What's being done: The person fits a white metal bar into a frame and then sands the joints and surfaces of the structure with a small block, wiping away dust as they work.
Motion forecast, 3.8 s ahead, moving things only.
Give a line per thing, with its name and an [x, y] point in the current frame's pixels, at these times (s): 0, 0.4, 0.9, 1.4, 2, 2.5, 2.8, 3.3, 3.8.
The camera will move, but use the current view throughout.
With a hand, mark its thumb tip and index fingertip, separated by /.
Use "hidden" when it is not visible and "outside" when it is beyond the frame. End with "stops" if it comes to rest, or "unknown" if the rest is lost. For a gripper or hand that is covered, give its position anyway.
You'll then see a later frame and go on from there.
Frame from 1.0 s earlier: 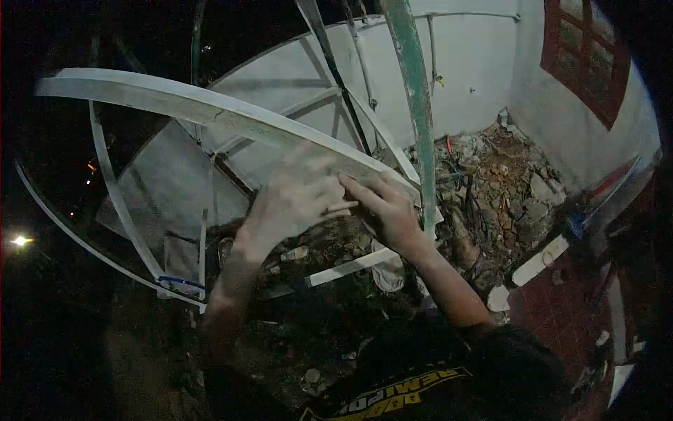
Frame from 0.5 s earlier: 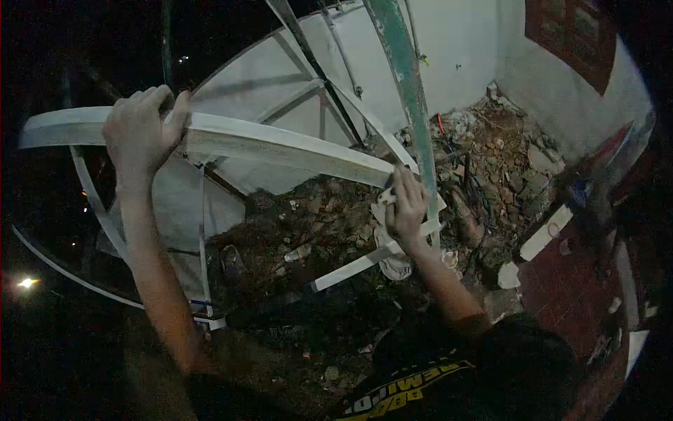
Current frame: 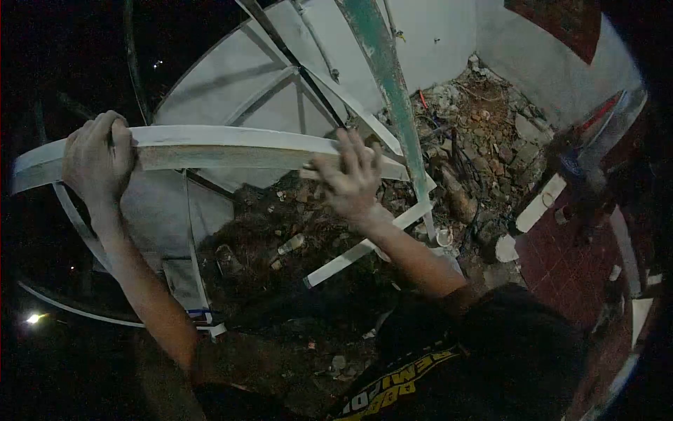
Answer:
small sanding block: [311, 173] [380, 171] [329, 163] [330, 174] [354, 173] [385, 171] [402, 170] [407, 166] [403, 170]
right hand: [327, 169]/[315, 152] [372, 188]/[372, 171] [334, 177]/[338, 164] [344, 186]/[345, 173] [371, 184]/[365, 171] [387, 184]/[389, 170] [393, 174]/[399, 169] [400, 168]/[405, 168] [394, 178]/[395, 165]

